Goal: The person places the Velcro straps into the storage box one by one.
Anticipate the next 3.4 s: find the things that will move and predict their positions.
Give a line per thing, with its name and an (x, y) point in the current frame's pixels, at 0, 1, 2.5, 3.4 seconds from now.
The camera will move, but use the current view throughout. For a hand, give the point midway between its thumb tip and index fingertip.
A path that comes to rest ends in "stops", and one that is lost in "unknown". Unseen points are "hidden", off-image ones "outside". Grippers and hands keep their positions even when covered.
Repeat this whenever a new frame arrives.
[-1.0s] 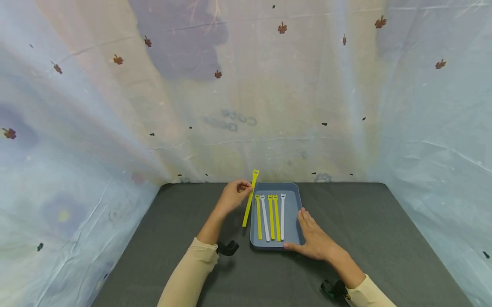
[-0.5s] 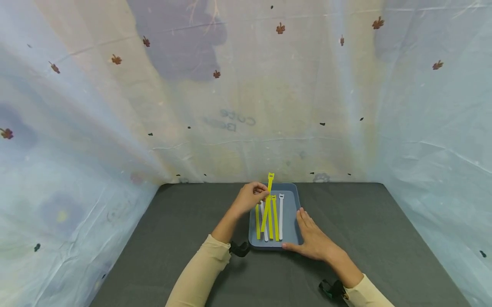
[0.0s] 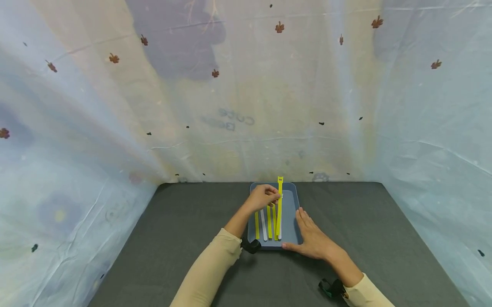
yellow Velcro strap: (280, 206) (286, 215) (287, 219) (287, 219)
left hand: (277, 196) (282, 207) (283, 210) (271, 201)

